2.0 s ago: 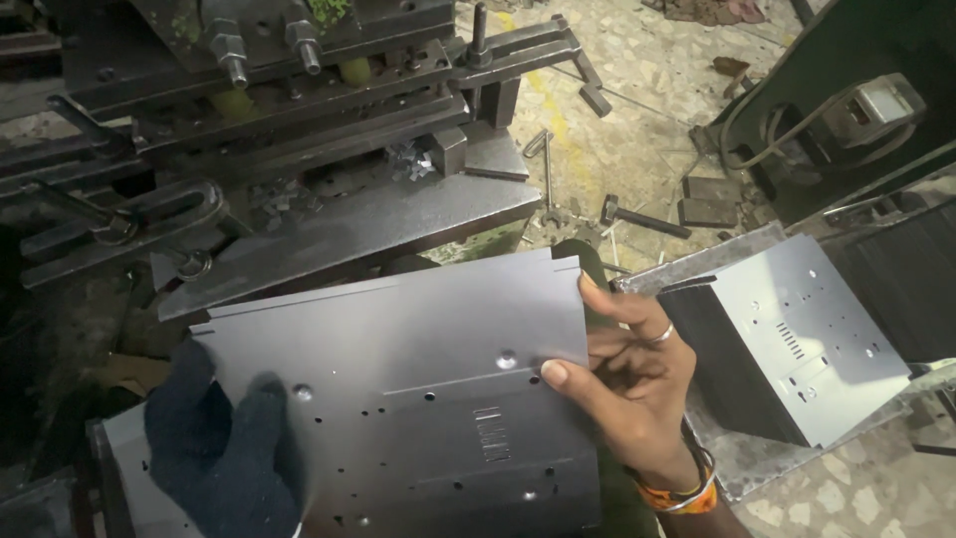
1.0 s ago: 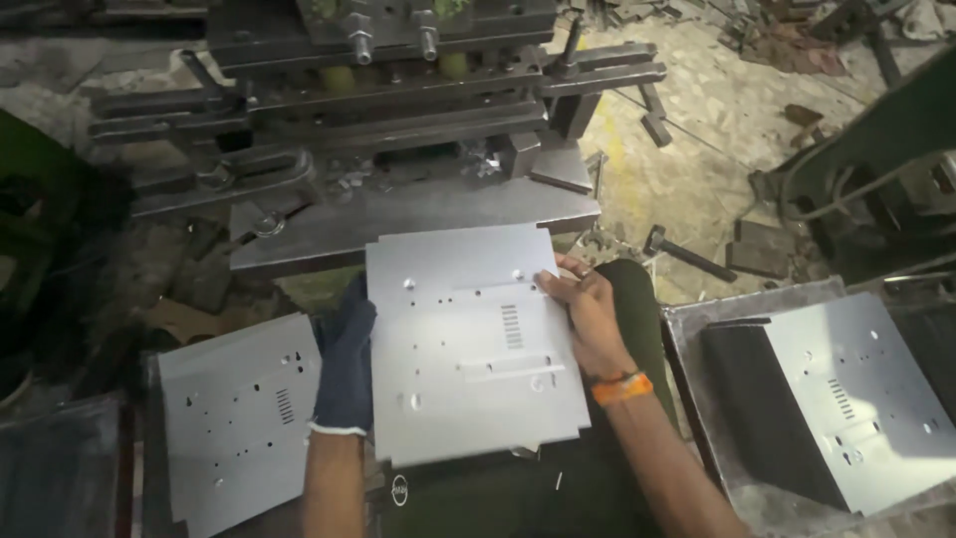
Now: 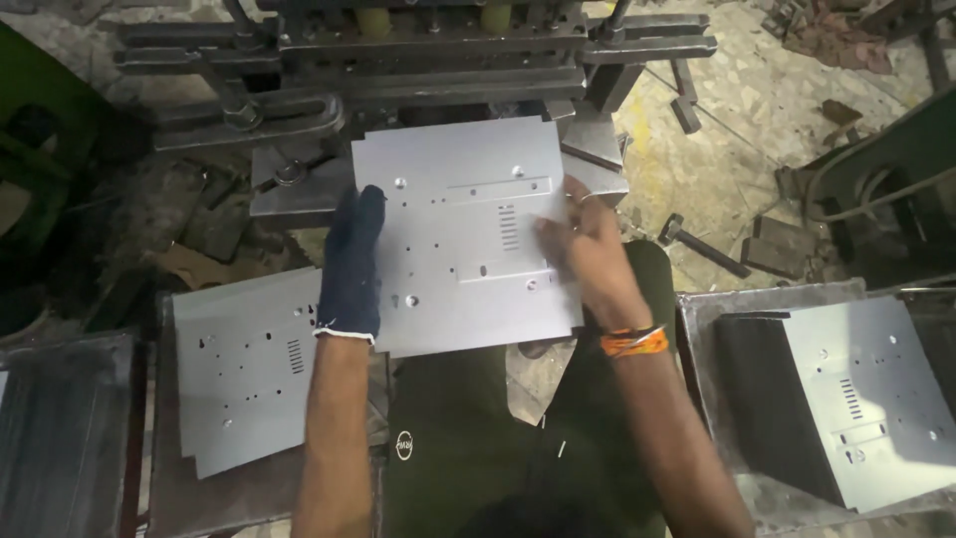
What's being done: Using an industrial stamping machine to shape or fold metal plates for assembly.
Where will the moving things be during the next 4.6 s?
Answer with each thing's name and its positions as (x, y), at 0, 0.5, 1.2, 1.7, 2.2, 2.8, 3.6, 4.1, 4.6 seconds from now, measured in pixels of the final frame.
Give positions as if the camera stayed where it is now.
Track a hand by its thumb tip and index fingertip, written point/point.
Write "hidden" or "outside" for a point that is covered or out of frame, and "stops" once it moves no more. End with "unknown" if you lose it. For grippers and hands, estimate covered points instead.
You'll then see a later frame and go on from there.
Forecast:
perforated grey metal plate: (466, 236) (437, 234) (439, 269) (430, 279) stops
perforated grey metal plate: (251, 368) (251, 368) (251, 368) (239, 372) (233, 368) (432, 247) (443, 165) (436, 160) (462, 270)
left hand: (375, 201)/(375, 190) (491, 286)/(473, 256) (262, 302)/(266, 287) (193, 377)/(164, 400) (206, 404)/(186, 413) (366, 259)/(370, 235) (366, 161)/(369, 147) (362, 143)/(368, 139) (343, 197)/(407, 196)
right hand: (540, 218)/(552, 176) (453, 383)/(437, 272) (466, 362)/(433, 309) (311, 420)/(321, 358) (275, 407)/(289, 375) (505, 225)/(509, 208) (515, 129)/(531, 147) (501, 123)/(523, 137) (443, 215)/(424, 153)

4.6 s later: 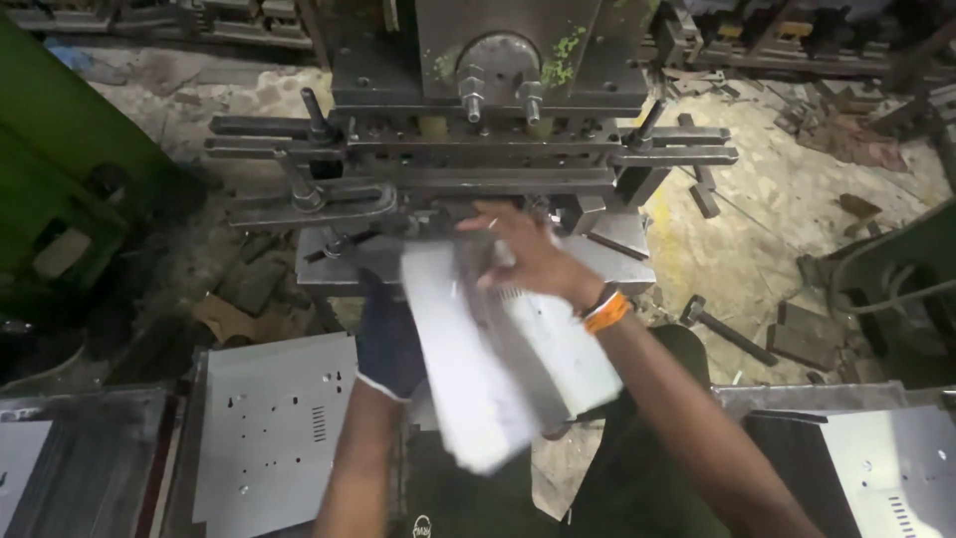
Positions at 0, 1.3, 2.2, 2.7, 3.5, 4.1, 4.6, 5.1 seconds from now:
perforated grey metal plate: (500, 344) (483, 246) (481, 353) stops
perforated grey metal plate: (278, 430) (278, 430) (271, 427) (249, 429) (475, 267) (470, 225) (475, 231) (475, 377)
left hand: (396, 270)/(451, 269) (411, 255)/(415, 236) (237, 380)/(214, 383) (216, 434)/(209, 451) (427, 270)/(431, 257) (412, 222)/(417, 218) (415, 228)/(418, 225) (451, 306)/(458, 286)
right hand: (484, 289)/(470, 231) (554, 221)/(567, 238) (394, 373)/(382, 353) (285, 481)/(292, 451) (564, 268)/(557, 257) (552, 232)/(558, 231) (544, 233)/(562, 216) (474, 295)/(461, 230)

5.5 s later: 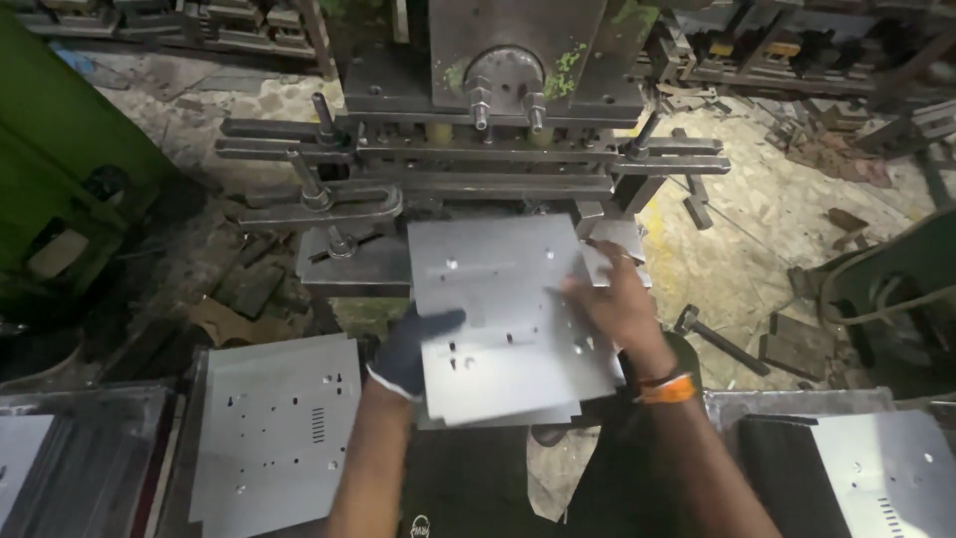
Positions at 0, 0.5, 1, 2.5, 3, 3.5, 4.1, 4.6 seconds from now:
perforated grey metal plate: (511, 317) (497, 250) (499, 257) (496, 378) stops
perforated grey metal plate: (278, 435) (278, 435) (278, 435) (271, 452) (307, 395) (510, 284) (495, 258) (495, 251)
left hand: (461, 316)/(473, 287) (430, 230)/(445, 222) (423, 228)/(437, 219) (225, 453)/(213, 491) (245, 426)/(244, 424) (451, 295)/(452, 278) (428, 243)/(430, 240) (427, 239)/(429, 234)
right hand: (558, 291)/(569, 253) (568, 238)/(572, 254) (561, 241)/(571, 255) (304, 500)/(328, 473) (380, 408)/(373, 393) (586, 288)/(579, 275) (565, 253)/(558, 248) (560, 250)/(576, 238)

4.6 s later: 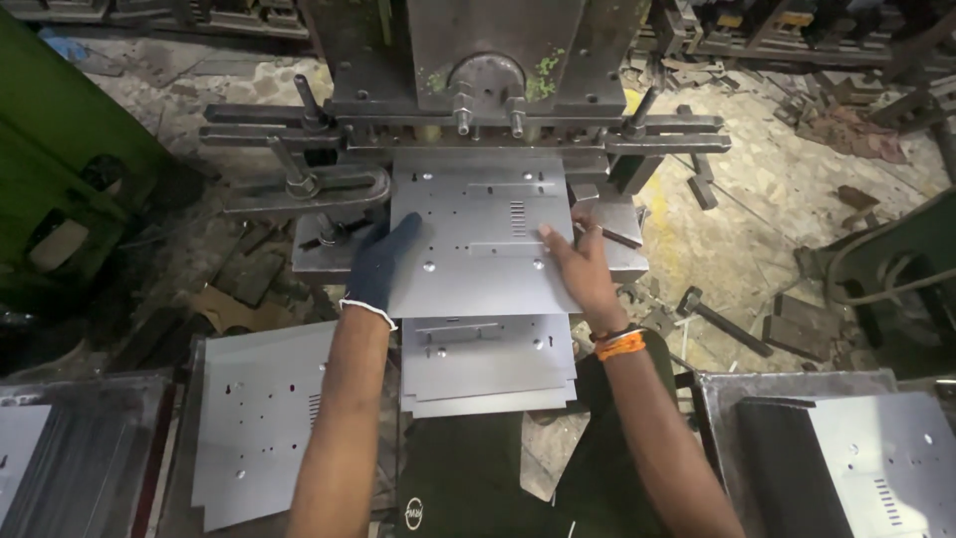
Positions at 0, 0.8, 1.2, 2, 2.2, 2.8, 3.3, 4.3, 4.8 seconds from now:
perforated grey metal plate: (481, 232) (496, 317) (499, 234) (482, 225) (485, 228) (492, 342) stops
perforated grey metal plate: (266, 423) (266, 423) (266, 423) (266, 423) (266, 423) (285, 431) (281, 414) (498, 301) (498, 236)
left hand: (412, 222)/(414, 216) (451, 339)/(463, 299) (436, 227)/(445, 219) (414, 204)/(416, 194) (418, 209)/(419, 201) (292, 347)/(274, 342) (251, 419)/(218, 449) (426, 294)/(427, 265) (427, 220)/(429, 216)
right hand: (547, 229)/(564, 217) (506, 302)/(533, 231) (575, 228)/(578, 240) (553, 207)/(567, 202) (551, 212)/(557, 199) (342, 426)/(343, 405) (315, 452)/(329, 430) (573, 286)/(566, 270) (567, 226)/(563, 226)

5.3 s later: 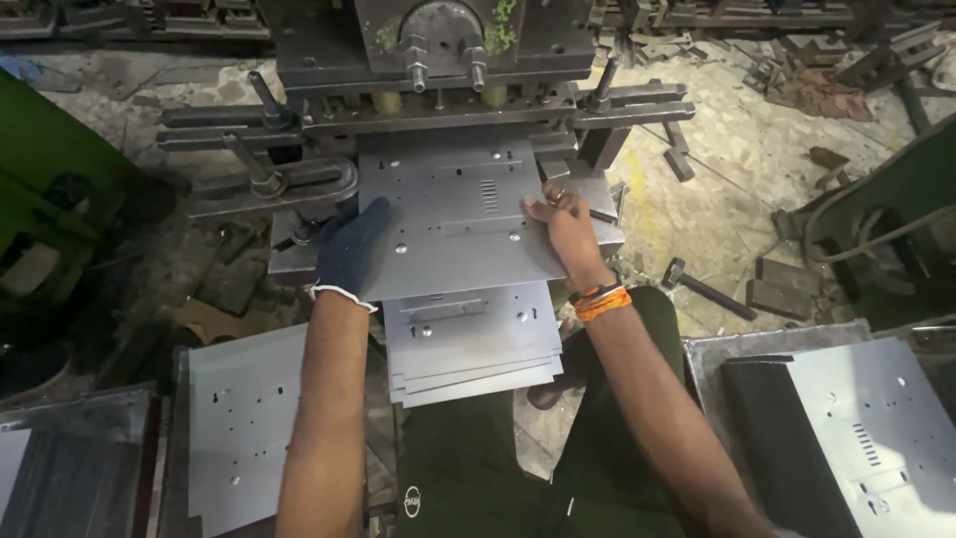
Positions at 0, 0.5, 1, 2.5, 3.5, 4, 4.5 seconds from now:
perforated grey metal plate: (453, 214) (453, 216) (453, 232) (456, 215) (422, 310) stops
left hand: (381, 206)/(384, 202) (380, 205)/(386, 203) (375, 213)/(382, 212) (390, 192)/(398, 185) (232, 399)/(191, 406) (231, 436)/(215, 450) (212, 431)/(203, 460)
right hand: (529, 200)/(534, 193) (526, 200)/(527, 200) (513, 212)/(533, 198) (530, 189)/(542, 195) (332, 407)/(329, 374) (295, 460)/(300, 436) (313, 434)/(315, 422)

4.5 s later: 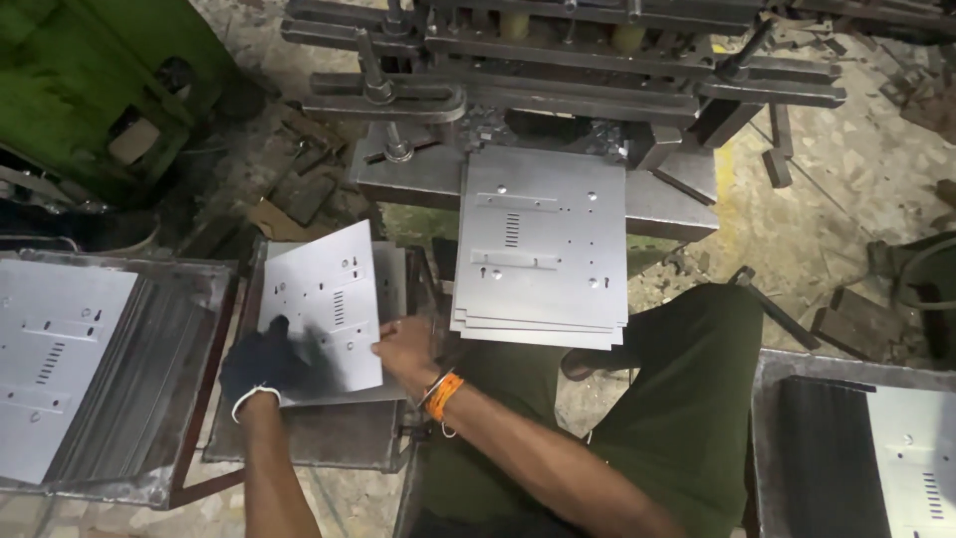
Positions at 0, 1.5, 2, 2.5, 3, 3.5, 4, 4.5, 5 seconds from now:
perforated grey metal plate: (320, 314) (329, 322) (324, 321) (409, 267) (589, 156) (572, 151) (570, 161) (585, 265) (579, 174)
left hand: (283, 321)/(268, 345) (289, 331)/(262, 357) (284, 333)/(272, 358) (348, 302)/(350, 284) (519, 151)/(520, 146) (493, 139)/(495, 133) (470, 138)/(495, 144) (523, 269)/(542, 246) (501, 148)/(509, 144)
right hand: (371, 347)/(373, 337) (357, 359)/(372, 339) (341, 378)/(356, 349) (499, 318)/(508, 284) (666, 181)/(660, 175) (645, 169)/(648, 167) (624, 170)/(665, 156) (561, 254)/(589, 173) (658, 161)/(654, 163)

